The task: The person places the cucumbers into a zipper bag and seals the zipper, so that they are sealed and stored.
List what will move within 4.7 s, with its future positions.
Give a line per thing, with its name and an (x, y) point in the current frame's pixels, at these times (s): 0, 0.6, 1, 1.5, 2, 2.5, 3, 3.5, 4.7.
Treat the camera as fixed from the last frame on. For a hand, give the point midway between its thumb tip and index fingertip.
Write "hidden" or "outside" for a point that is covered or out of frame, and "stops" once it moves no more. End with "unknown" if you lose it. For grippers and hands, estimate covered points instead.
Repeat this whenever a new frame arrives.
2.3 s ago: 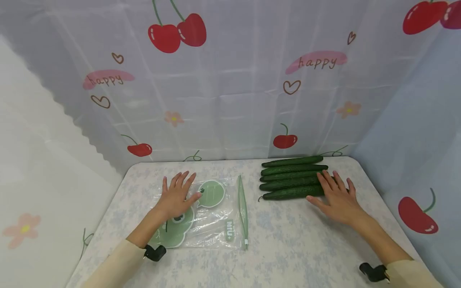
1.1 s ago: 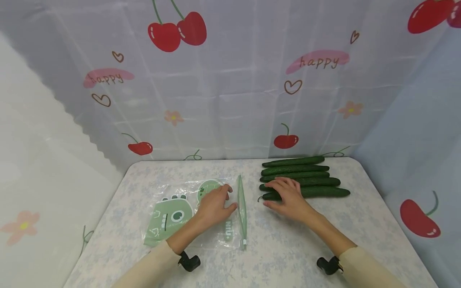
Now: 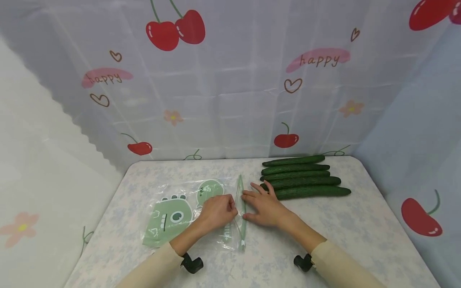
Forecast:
left hand: (234, 210) (229, 201) (232, 203) (229, 199) (229, 198) (229, 201) stops
right hand: (244, 207) (244, 210) (243, 210) (243, 211) (243, 210) (243, 210) (244, 211) (289, 197) (342, 191)

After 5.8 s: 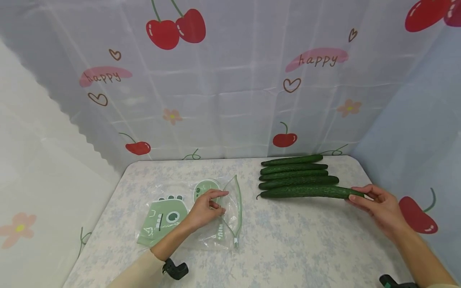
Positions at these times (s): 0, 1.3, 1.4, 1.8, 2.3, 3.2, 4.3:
clear zipper bag with green dinosaur print: (192, 213) (198, 215) (199, 215) (201, 215) (203, 214) (206, 217) (203, 219)
green cucumber: (311, 191) (264, 188) (260, 188) (247, 187) (235, 189) (231, 192) (220, 195)
left hand: (229, 202) (236, 204) (237, 204) (239, 203) (243, 204) (246, 208) (245, 211)
right hand: (356, 196) (298, 192) (294, 192) (280, 192) (267, 194) (264, 197) (258, 200)

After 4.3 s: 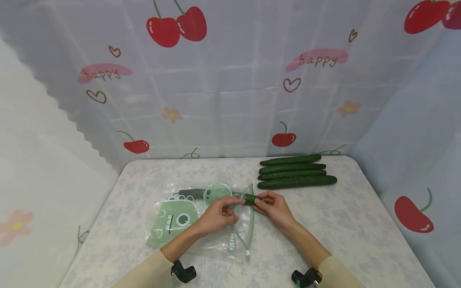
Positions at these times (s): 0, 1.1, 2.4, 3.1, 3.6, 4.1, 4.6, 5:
green cucumber: (219, 194) (205, 192) (201, 196) stops
green cucumber: (297, 182) (297, 182) (297, 182) (297, 182) (297, 181) (302, 185) (305, 189) (306, 194)
right hand: (257, 200) (249, 195) (299, 189) (334, 177) (333, 178) (340, 186) (345, 193) (348, 198)

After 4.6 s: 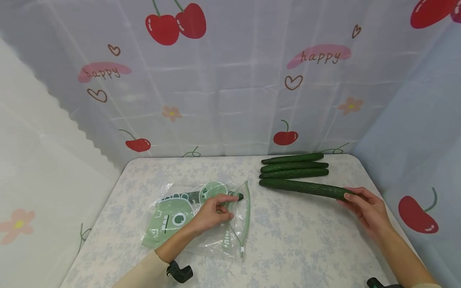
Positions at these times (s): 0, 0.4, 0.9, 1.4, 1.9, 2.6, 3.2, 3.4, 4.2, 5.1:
green cucumber: (307, 188) (307, 193) (289, 205) (267, 203) (249, 203) (232, 201) (221, 202) (219, 203) (209, 203) (197, 202)
right hand: (348, 193) (350, 198) (332, 204) (308, 202) (290, 203) (268, 202) (255, 204) (252, 206) (247, 205) (243, 204)

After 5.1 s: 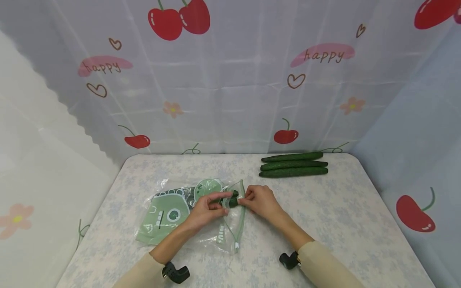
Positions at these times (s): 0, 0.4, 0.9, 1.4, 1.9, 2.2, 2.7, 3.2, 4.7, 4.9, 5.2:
green cucumber: (293, 171) (293, 171) (293, 171) (293, 171) (293, 171) (295, 172) (299, 183) (301, 191) (246, 211) (240, 211) (236, 211)
right hand: (244, 202) (245, 202) (277, 193) (319, 172) (326, 171) (326, 170) (333, 193) (341, 203) (282, 215) (277, 214) (274, 215)

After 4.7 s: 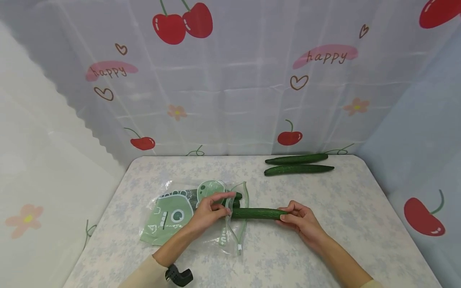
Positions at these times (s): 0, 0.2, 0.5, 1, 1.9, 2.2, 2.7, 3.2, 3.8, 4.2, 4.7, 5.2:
green cucumber: (249, 213) (243, 212) (239, 212) (230, 212) (219, 212) (216, 214) (212, 213) (208, 212) (203, 212) (197, 211) stops
left hand: (234, 202) (234, 202) (234, 202) (232, 202) (233, 203) (234, 203) (233, 204) (230, 207) (226, 208) (227, 208) (229, 206) (230, 204)
right hand: (286, 217) (280, 216) (277, 217) (266, 216) (256, 218) (251, 220) (243, 217) (242, 215) (246, 213) (240, 211) (242, 218) (246, 216)

